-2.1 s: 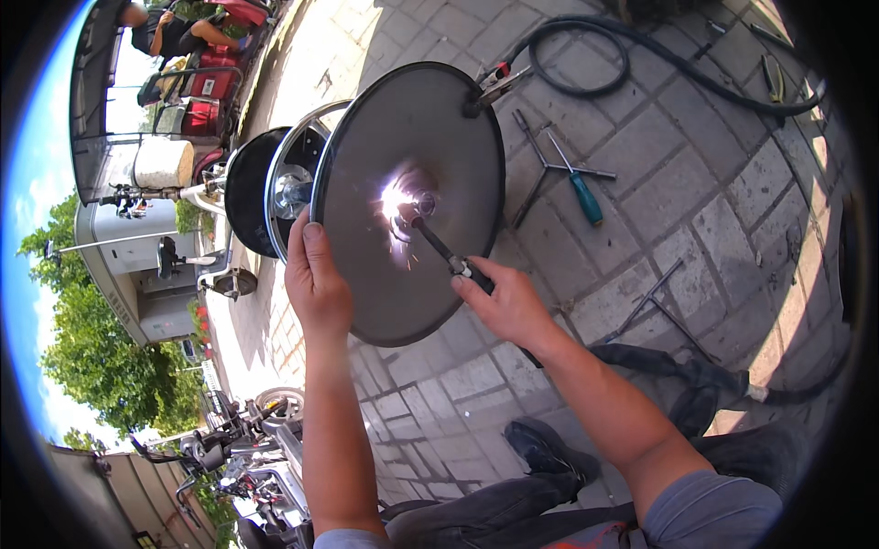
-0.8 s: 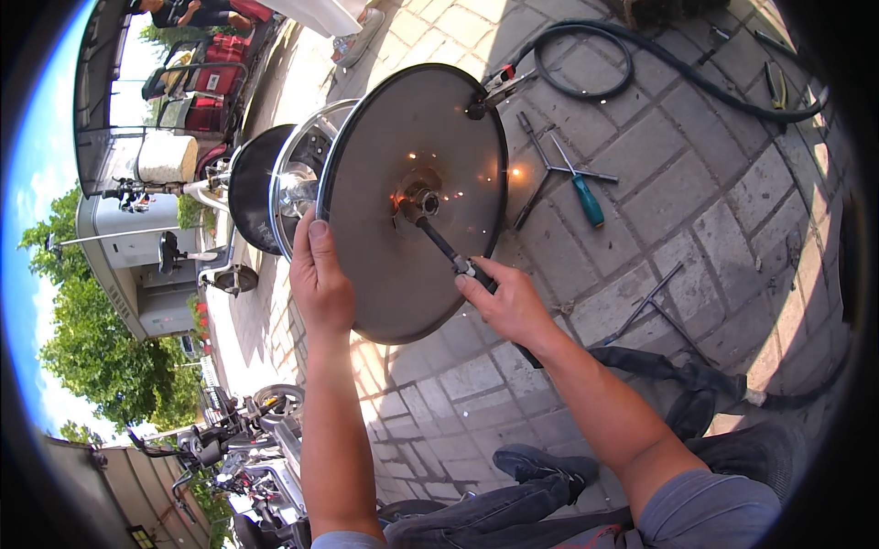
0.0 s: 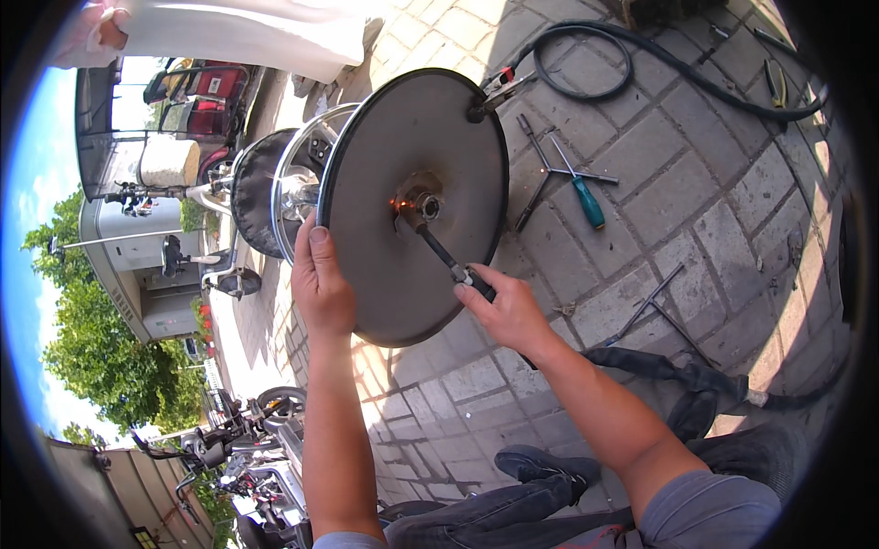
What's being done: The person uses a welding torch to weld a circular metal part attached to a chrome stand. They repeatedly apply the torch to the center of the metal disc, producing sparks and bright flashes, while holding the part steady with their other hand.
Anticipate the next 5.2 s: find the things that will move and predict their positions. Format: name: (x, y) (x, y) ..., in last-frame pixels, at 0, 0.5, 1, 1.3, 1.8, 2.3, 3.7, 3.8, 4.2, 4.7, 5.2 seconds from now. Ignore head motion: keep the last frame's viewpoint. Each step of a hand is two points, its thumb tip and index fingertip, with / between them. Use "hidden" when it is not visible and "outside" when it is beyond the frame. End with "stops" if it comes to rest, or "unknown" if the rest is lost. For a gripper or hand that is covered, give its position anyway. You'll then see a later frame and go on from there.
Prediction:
chrome bar stool with round metal base: (387, 206) (219, 259) (133, 341) (100, 386) (107, 443) (346, 211) (359, 195) (359, 197) stops
black welding torch: (461, 273) (384, 331) (373, 411) (410, 456) (429, 509) (457, 308) (449, 287) (448, 280) (447, 269) (448, 271) (450, 276)
left hand: (315, 230)/(321, 208) (189, 285)/(209, 253) (118, 374)/(137, 322) (92, 424)/(106, 358) (88, 461)/(99, 390) (278, 239)/(293, 214) (289, 224)/(304, 199) stops
right hand: (458, 290)/(466, 275) (373, 358)/(391, 331) (355, 446)/(389, 402) (391, 498)/(421, 439) (402, 546)/(442, 487) (451, 325)/(463, 300) (443, 305)/(457, 280) (443, 298)/(457, 274) stops

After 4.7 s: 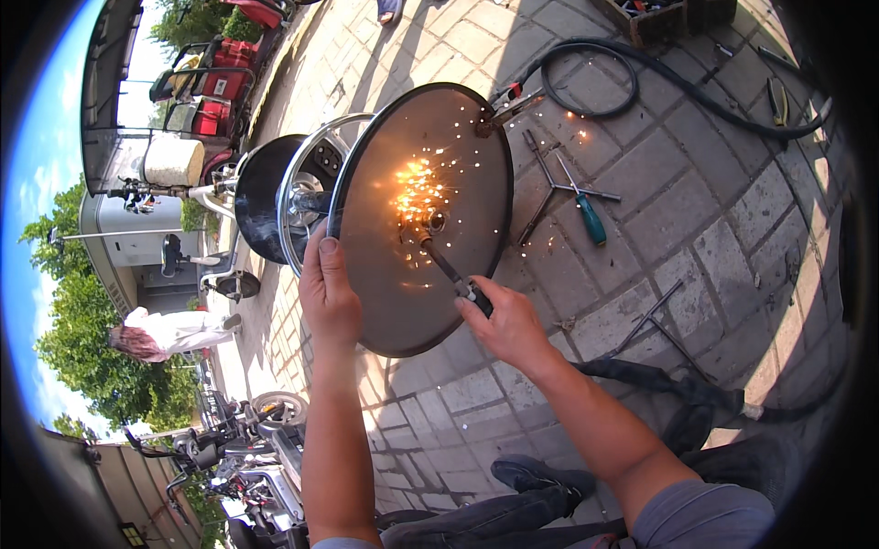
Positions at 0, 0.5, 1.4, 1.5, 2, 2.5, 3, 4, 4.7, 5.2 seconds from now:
chrome bar stool with round metal base: (393, 217) (393, 217) (394, 216) (396, 216) (402, 217) (400, 213) (297, 224) (148, 523) outside (244, 286)
black welding torch: (466, 287) (467, 292) (470, 282) (472, 283) (477, 294) (475, 291) (443, 321) (541, 537) outside (517, 444)
left hand: (325, 243)/(333, 218) (326, 240)/(334, 216) (327, 239)/(335, 215) (327, 239)/(336, 217) (330, 240)/(337, 217) (328, 239)/(336, 215) (235, 274)/(255, 238) unknown
right hand: (461, 303)/(470, 284) (461, 308)/(472, 286) (463, 299)/(473, 284) (464, 299)/(474, 284) (473, 310)/(480, 291) (470, 307)/(479, 290) (433, 344)/(452, 317) outside/(552, 513) outside/(564, 528) (505, 483)/(525, 425)

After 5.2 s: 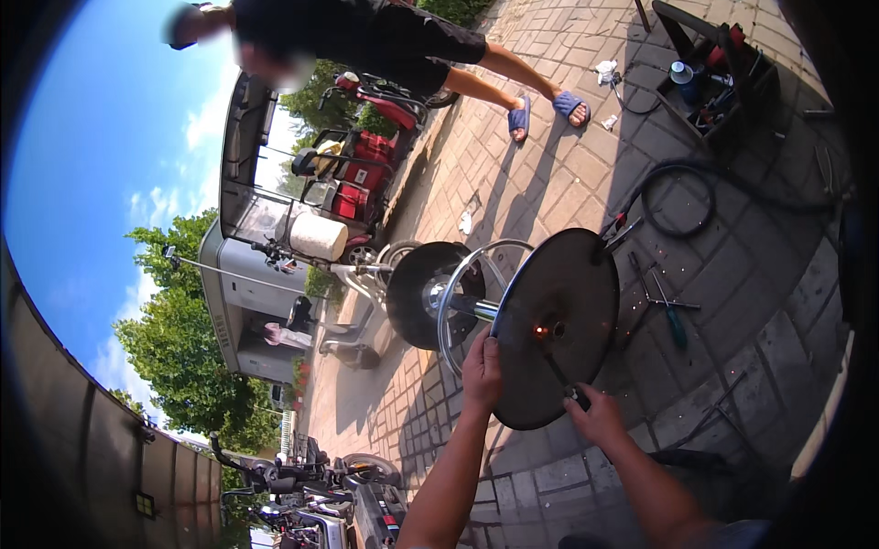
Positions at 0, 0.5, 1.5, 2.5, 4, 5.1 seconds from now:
chrome bar stool with round metal base: (518, 320) (549, 306) (552, 305) (556, 302) (558, 295) (560, 289)
black welding torch: (573, 391) (577, 360) (577, 352) (581, 349) (579, 338) (580, 333)
left hand: (490, 341)/(493, 325) (516, 316)/(517, 307) (519, 314)/(519, 306) (525, 297)/(525, 290) (529, 277)/(532, 273) (532, 267)/(536, 264)
right hand: (567, 403)/(577, 389) (575, 368)/(581, 358) (574, 360)/(581, 348) (578, 356)/(585, 345) (578, 344)/(583, 336) (578, 339)/(584, 330)

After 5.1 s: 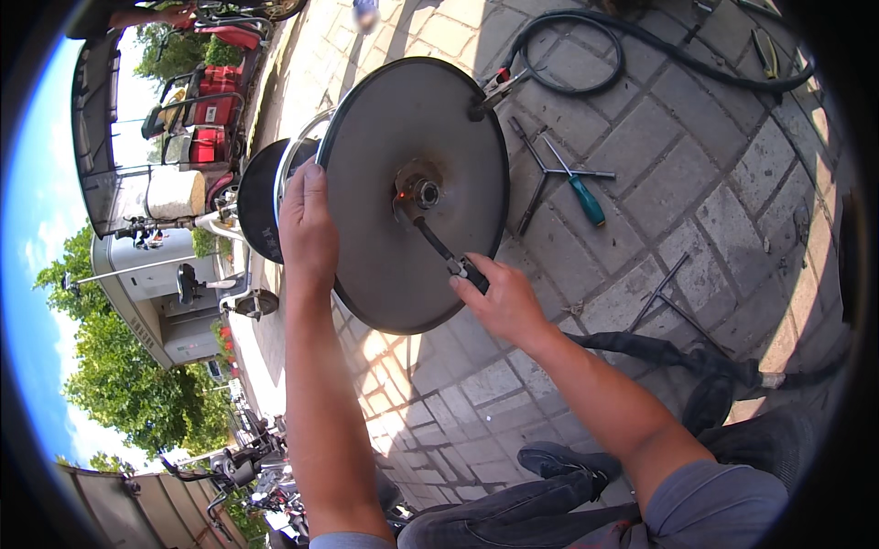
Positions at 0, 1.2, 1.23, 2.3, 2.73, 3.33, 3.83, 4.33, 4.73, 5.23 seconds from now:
chrome bar stool with round metal base: (389, 195) (390, 191) (390, 190) (388, 192) (387, 196) (385, 192) (397, 188) (344, 208) (271, 272) (223, 272)
black welding torch: (459, 266) (459, 267) (459, 267) (460, 274) (459, 278) (458, 283) (463, 260) (466, 358) (493, 393) (493, 393)
metal ground clamp with red band: (497, 91) (497, 91) (497, 91) (497, 91) (497, 91) (497, 91) (497, 91) (497, 91) (497, 91) (380, 120)
left hand: (308, 166)/(329, 157) (296, 159)/(333, 161) (297, 159)/(333, 161) (300, 158)/(337, 163) (300, 162)/(337, 168) (296, 159)/(332, 158) (308, 155)/(343, 156) (251, 205)/(284, 185) (225, 321)/(248, 288) (210, 344)/(229, 322)

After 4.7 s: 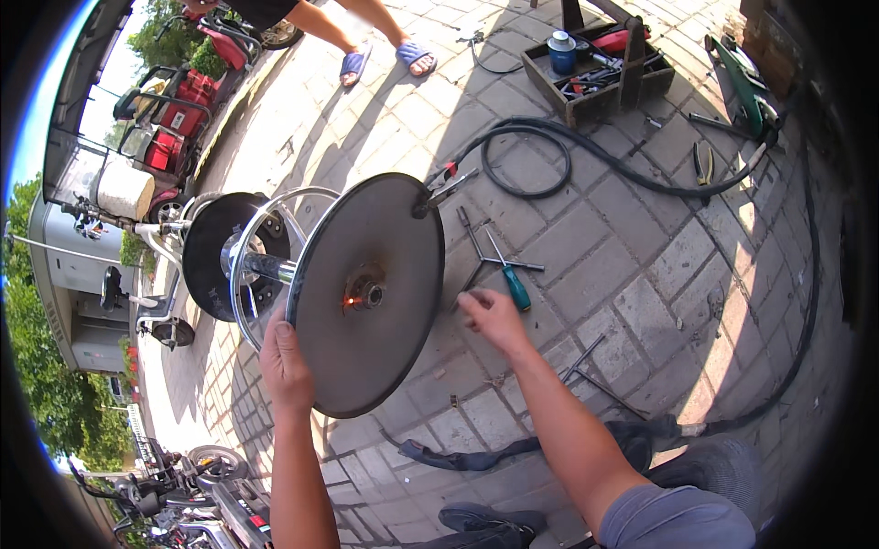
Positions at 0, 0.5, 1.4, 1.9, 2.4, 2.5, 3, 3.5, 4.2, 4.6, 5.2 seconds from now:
chrome bar stool with round metal base: (332, 285) (252, 279) (182, 320) (164, 443) (239, 426) (237, 428) (261, 450) (379, 477) (401, 401) (455, 343) (482, 353)
black welding torch: (419, 452) (419, 452) (419, 452) (419, 452) (361, 516) (359, 511) (376, 539) (491, 505) (453, 446) (486, 401) (497, 407)
metal ground clamp with red band: (445, 188) (428, 189) (342, 187) (467, 188) stops
left hand: (282, 320)/(296, 297) (224, 346)/(243, 329) (193, 360)/(204, 340) (175, 461)/(171, 434) (278, 488)/(275, 477) (276, 485)/(272, 475) (297, 502)/(291, 490) (366, 520)/(358, 507) (366, 388)/(362, 376) (406, 364)/(413, 359) (433, 400)/(436, 390)
right hand: (460, 302)/(466, 300) (430, 140)/(413, 166) (179, 168)/(183, 169) (282, 394)/(305, 371) (367, 530)/(368, 519) (369, 522)/(368, 512) outside (480, 524)/(480, 512) (451, 461)/(455, 441) (488, 415)/(488, 396) (498, 420)/(498, 407)

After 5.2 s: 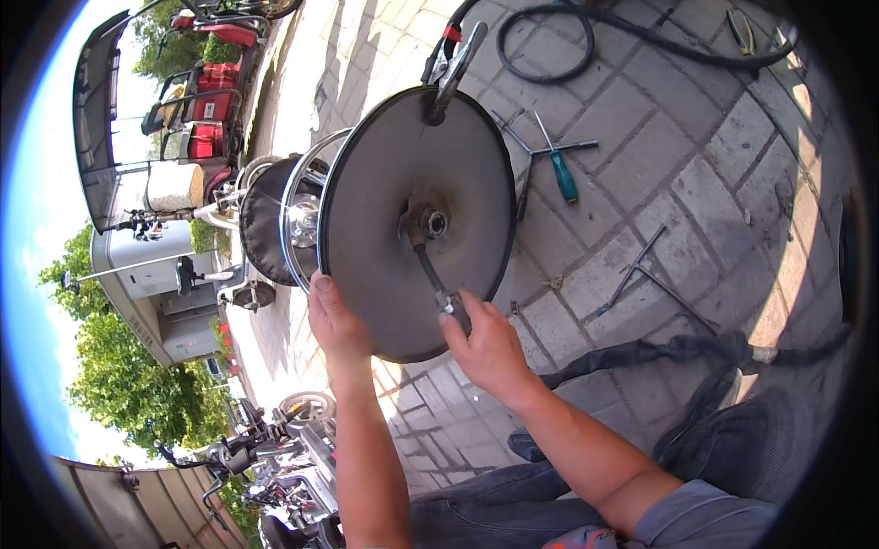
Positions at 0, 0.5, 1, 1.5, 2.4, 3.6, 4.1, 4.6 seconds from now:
chrome bar stool with round metal base: (391, 222) (376, 283) (399, 275) (392, 295) (385, 297) (388, 291) stops
black welding torch: (448, 301) (442, 349) (462, 350) (457, 355) (453, 357) (454, 356) (458, 364) (455, 351)
left hand: (313, 276)/(345, 272) (308, 338)/(340, 329) (319, 337)/(351, 327) (315, 353)/(349, 346) (310, 353)/(345, 350) (314, 348)/(342, 325) (318, 350)/(347, 324) (315, 344)/(346, 339)
right hand: (445, 316)/(455, 301) (440, 368)/(447, 354) (461, 369)/(472, 345) (459, 380)/(467, 349) (451, 376)/(457, 356) (452, 375)/(457, 353) (458, 383)/(466, 354) (452, 370)/(458, 352)

